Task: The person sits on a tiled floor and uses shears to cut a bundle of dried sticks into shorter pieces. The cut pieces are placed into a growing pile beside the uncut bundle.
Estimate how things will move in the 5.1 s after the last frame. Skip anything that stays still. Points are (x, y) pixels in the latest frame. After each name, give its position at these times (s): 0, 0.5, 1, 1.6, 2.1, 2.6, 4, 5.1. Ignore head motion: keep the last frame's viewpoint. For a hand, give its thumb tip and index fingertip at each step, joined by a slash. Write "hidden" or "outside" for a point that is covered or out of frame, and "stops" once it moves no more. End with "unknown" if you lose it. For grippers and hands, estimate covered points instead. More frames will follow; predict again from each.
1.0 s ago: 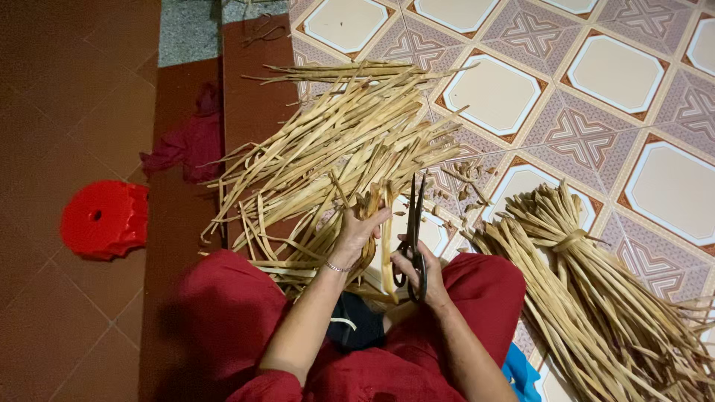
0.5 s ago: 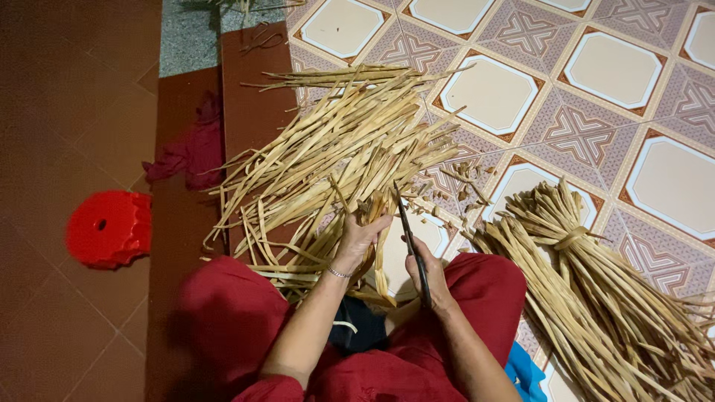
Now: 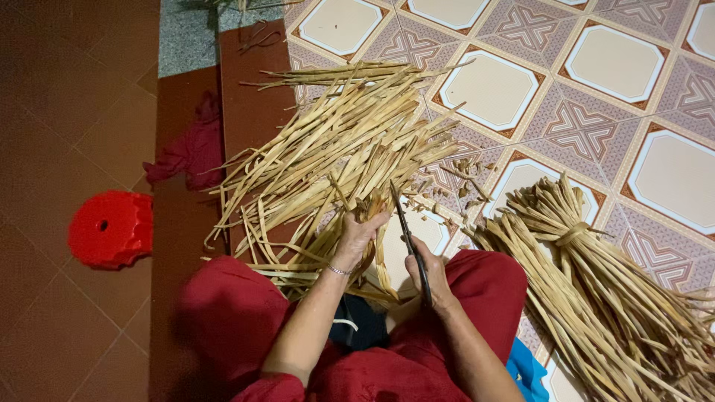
black metal shears: (410, 246) (409, 248) (436, 240) (423, 240) (420, 234) (415, 243) (438, 240) (475, 225)
handful of dried stalks: (361, 227) (361, 226) (318, 222) (338, 212) (367, 227) (372, 228) (328, 210) (375, 237)
left hand: (388, 216)/(383, 215) (388, 215)/(383, 211) (331, 203)/(321, 204) (356, 205)/(346, 203) (392, 224)/(395, 217) (399, 225)/(396, 227) (340, 204)/(335, 200) (391, 243)/(386, 245)
right hand: (406, 255)/(409, 237) (409, 254)/(404, 249) (429, 239)/(422, 243) (413, 241)/(412, 247) (423, 240)/(413, 228) (413, 246)/(408, 242) (445, 232)/(426, 240) (444, 233)/(462, 209)

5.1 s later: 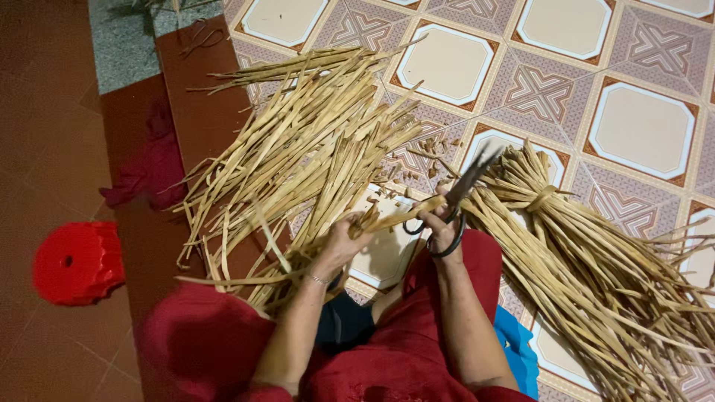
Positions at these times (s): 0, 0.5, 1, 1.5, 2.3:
black metal shears: (452, 203) (419, 207) (396, 225) (396, 225) (385, 227)
handful of dried stalks: (355, 229) (355, 219) (348, 214) (354, 211) (334, 203)
left hand: (372, 232)/(367, 235) (379, 209)/(372, 216) (370, 201)/(364, 213) (372, 202)/(371, 205) (351, 190)/(346, 201)
right hand: (422, 215)/(438, 189) (402, 216)/(407, 210) (399, 231)/(389, 218) (397, 229)/(389, 229) (370, 235)/(388, 215)

